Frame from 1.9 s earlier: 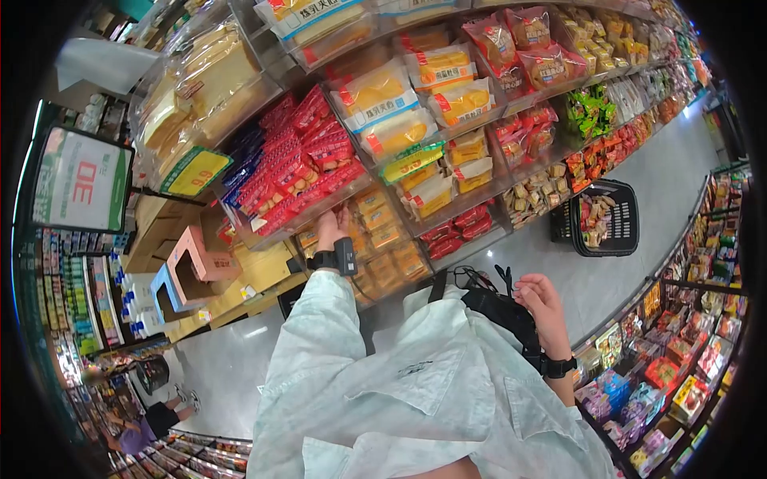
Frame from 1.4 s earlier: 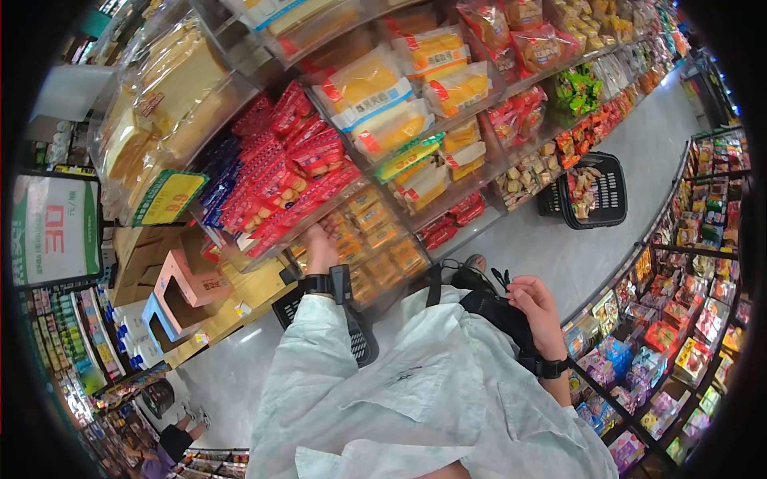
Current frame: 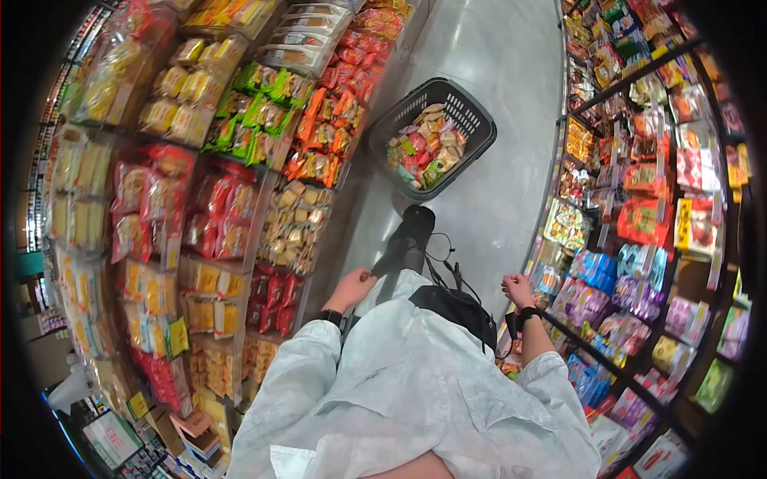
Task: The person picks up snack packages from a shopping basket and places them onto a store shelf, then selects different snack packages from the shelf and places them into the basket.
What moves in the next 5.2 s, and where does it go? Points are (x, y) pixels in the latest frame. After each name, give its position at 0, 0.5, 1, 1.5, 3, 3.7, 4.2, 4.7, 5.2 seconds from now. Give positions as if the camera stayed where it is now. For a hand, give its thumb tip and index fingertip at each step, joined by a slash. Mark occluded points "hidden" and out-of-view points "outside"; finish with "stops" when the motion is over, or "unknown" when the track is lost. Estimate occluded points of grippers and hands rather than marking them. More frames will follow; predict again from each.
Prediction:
small orange wrapped cake: hidden hidden hidden hidden (430, 318) (354, 431) (298, 427) (225, 389) hidden
small orange wrapped cake: hidden hidden hidden hidden (488, 305) (371, 422) (302, 427) (231, 389) (290, 422)
left hand: (375, 278)/(368, 273) (427, 226)/(402, 213) (436, 208)/(414, 203) (437, 213)/(417, 208) (432, 322)/(416, 309) (365, 436)/(342, 424) (303, 432)/(291, 427) (229, 396)/(227, 397) (199, 356)/(189, 356)
right hand: (504, 279)/(504, 280) (472, 162)/(472, 163) (397, 147)/(401, 136) (392, 144)/(401, 138) (502, 306)/(477, 301) (377, 431)/(351, 418) (309, 435)/(291, 425) (235, 398)/(221, 382) (283, 419)/(282, 404)

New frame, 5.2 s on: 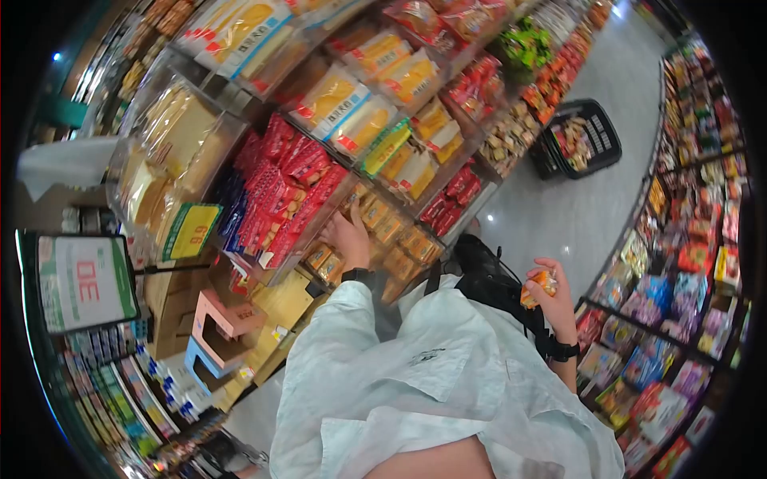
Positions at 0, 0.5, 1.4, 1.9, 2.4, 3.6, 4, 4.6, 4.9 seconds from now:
small orange wrapped cake: (539, 287) (545, 325) (612, 313) (587, 293) (454, 276) hidden hidden hidden hidden
left hand: (356, 203)/(328, 202) (350, 196)/(330, 208) (438, 224)/(428, 211) (577, 313)/(582, 274) (448, 288)/(431, 266) (367, 267)/(352, 255) (471, 284)/(462, 272) (498, 260)/(492, 263) (544, 204)/(543, 208)
right hand: (530, 283)/(536, 261) (539, 319)/(548, 300) (608, 309)/(613, 295) (582, 302)/(591, 270) (488, 288)/(483, 264) (528, 288)/(527, 273) (566, 342)/(564, 342) (610, 319)/(607, 319) (615, 291)/(613, 289)

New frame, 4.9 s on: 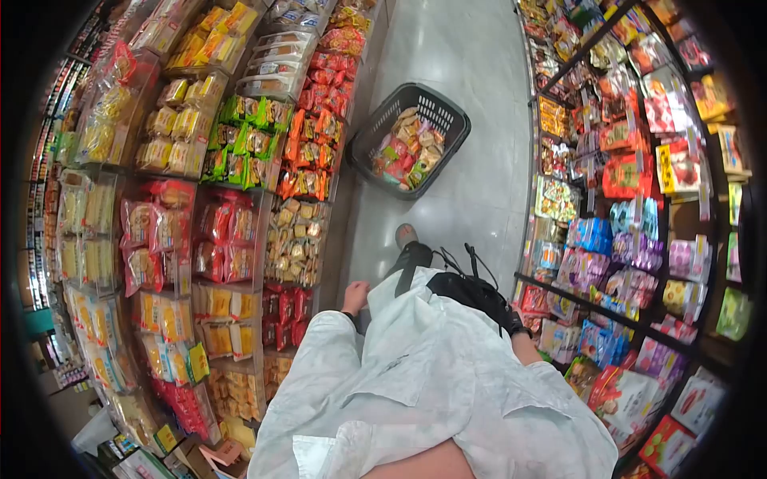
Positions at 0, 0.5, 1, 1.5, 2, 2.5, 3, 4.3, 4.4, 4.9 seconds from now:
left hand: (365, 282)/(367, 286) (359, 258)/(363, 261) (398, 214)/(390, 224) (407, 195)/(390, 196) (410, 199)/(394, 200) (406, 185)/(392, 186) unknown
right hand: (513, 298)/(509, 299) (503, 185)/(501, 189) (451, 104)/(453, 107) (419, 119)/(420, 119) (418, 123)/(425, 121) (419, 141)/(421, 133) (415, 157)/(407, 144) (403, 139)/(411, 126) stops

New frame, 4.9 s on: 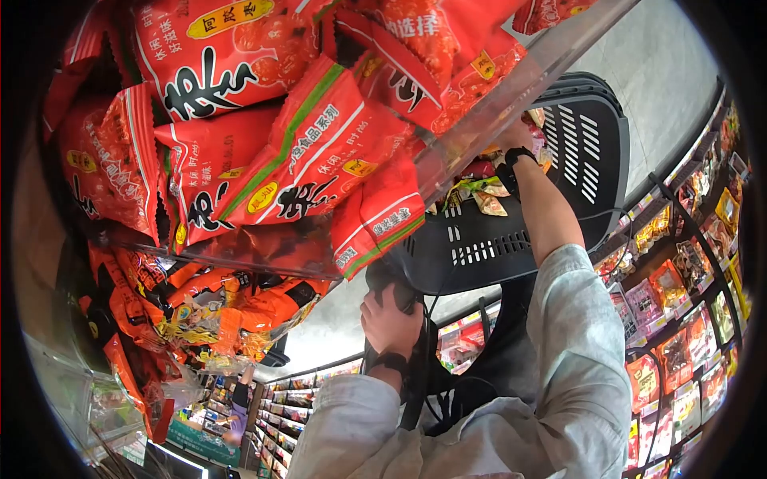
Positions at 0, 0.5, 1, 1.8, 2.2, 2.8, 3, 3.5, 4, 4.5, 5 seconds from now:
small orange wrapped cake: hidden hidden hidden hidden hidden (490, 150) (508, 175) outside outside outside outside
small orange wrapped cake: hidden hidden (530, 132) outside (558, 378) (549, 391) (551, 396) (599, 469) outside outside outside
small orange wrapped cake: hidden hidden (522, 150) outside (539, 399) (530, 400) (532, 404) (570, 472) outside outside outside
small orange wrapped cake: hidden hidden (512, 187) outside (507, 456) (507, 409) (506, 418) (558, 478) outside outside outside
right hand: (482, 126)/(518, 107) (481, 129)/(512, 109) (518, 158)/(544, 138) outside (527, 416)/(561, 380) (534, 401)/(540, 395) (538, 408)/(545, 400) outside/(602, 457) outside outside outside

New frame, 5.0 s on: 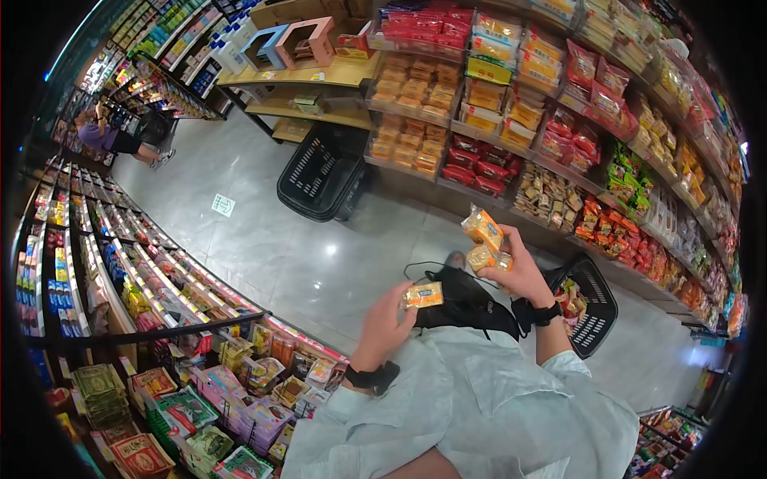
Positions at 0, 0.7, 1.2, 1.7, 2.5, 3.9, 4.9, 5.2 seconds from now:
small orange wrapped cake: (422, 296) (380, 149) (396, 71) hidden hidden hidden hidden hidden
small orange wrapped cake: (483, 229) (434, 113) (482, 125) (472, 138) (434, 111) (416, 75) hidden hidden
small orange wrapped cake: (481, 257) (432, 136) (464, 142) (449, 151) (450, 150) (473, 145) (424, 124) (402, 78)
small orange wrapped cake: (503, 261) (453, 133) (471, 143) (448, 151) (470, 156) (483, 147) (492, 152) (499, 150)
left hand: (415, 308)/(408, 282) (368, 155)/(361, 141) (403, 76)/(400, 70) (410, 79)/(410, 80) (430, 113)/(424, 100) (420, 72)/(422, 74) (414, 108)/(411, 113) (395, 68)/(391, 76)
right hand: (480, 272)/(494, 229) (434, 140)/(446, 113) (453, 138)/(487, 133) (435, 140)/(475, 147) (447, 155)/(471, 135) (465, 140)/(483, 139) (476, 151)/(485, 136) (482, 148)/(495, 137)

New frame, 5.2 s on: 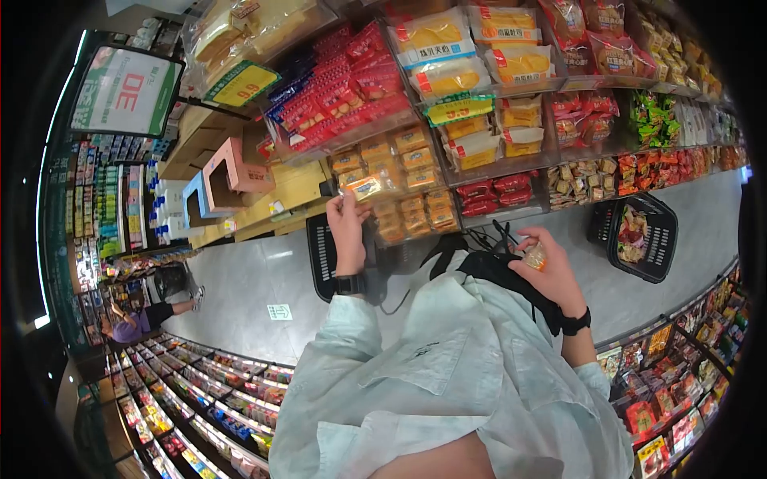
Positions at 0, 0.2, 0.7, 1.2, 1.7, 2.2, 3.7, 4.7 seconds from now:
small orange wrapped cake: (363, 188) (344, 167) (324, 167) (349, 175) (349, 175) hidden hidden hidden
small orange wrapped cake: (535, 256) (528, 254) (510, 255) (518, 211) (485, 218) (375, 171) hidden hidden
left hand: (348, 191)/(350, 196) (329, 170)/(328, 175) (326, 156)/(318, 156) (358, 182)/(352, 180) (483, 241)/(471, 208) (385, 181)/(371, 165) (466, 231)/(462, 217) (612, 238)/(609, 234)
right hand: (514, 266)/(522, 235) (505, 260)/(517, 232) (490, 256)/(504, 233) (519, 224)/(527, 180) (494, 231)/(493, 200) (505, 217)/(506, 198) (600, 328)/(603, 321) (629, 356)/(630, 354)

